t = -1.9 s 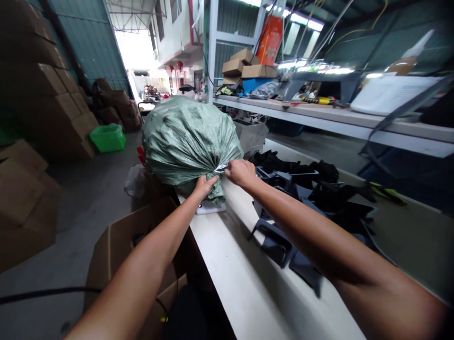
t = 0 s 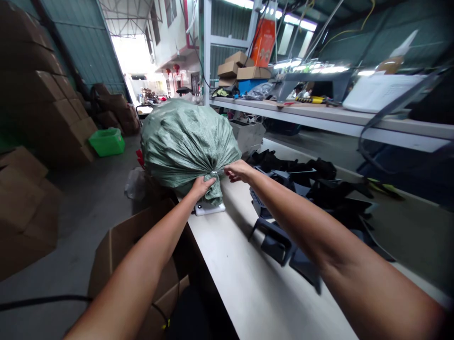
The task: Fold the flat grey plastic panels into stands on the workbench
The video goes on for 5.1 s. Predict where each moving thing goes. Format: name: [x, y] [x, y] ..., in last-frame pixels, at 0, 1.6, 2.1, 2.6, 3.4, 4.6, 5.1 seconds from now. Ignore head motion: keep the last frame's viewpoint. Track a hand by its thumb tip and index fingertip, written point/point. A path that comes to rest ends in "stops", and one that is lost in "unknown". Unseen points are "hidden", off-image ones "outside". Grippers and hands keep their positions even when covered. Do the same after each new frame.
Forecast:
green woven sack: [189, 147] [193, 146] [191, 146] [194, 146] [196, 147] [200, 150] [194, 148]
right hand: [220, 167]/[223, 172] [214, 172]/[218, 174] [213, 169]/[216, 173] [218, 177]/[219, 181] [215, 157]/[217, 160] unknown

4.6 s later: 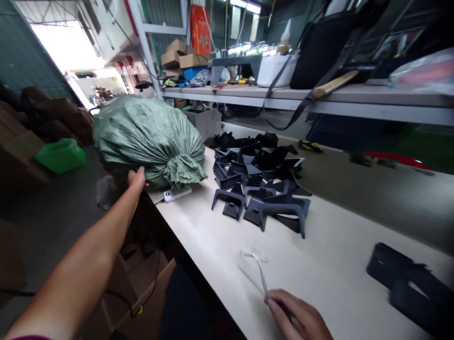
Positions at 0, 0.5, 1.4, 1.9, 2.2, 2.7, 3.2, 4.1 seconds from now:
green woven sack: [148, 141] [143, 141] [236, 220] stops
left hand: [146, 167]/[143, 172] [153, 164]/[149, 166] [201, 233]/[202, 232] unknown

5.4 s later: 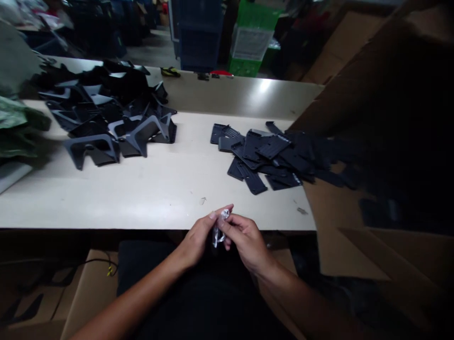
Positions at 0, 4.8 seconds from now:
left hand: [213, 211]/[229, 205] [263, 246]/[254, 247]
right hand: [219, 220]/[218, 227] [301, 242]/[292, 237]

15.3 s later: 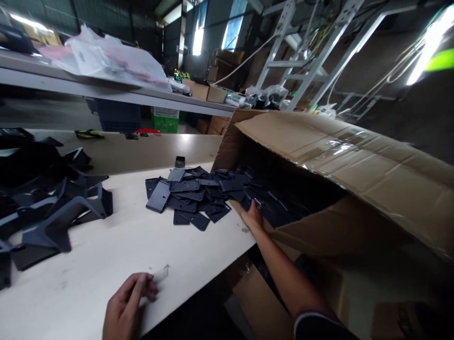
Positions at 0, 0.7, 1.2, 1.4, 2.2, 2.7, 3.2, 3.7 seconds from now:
bunch of flat grey plastic panels: [257, 193] [265, 200] [255, 198] [251, 196] [217, 188] [209, 187] stops

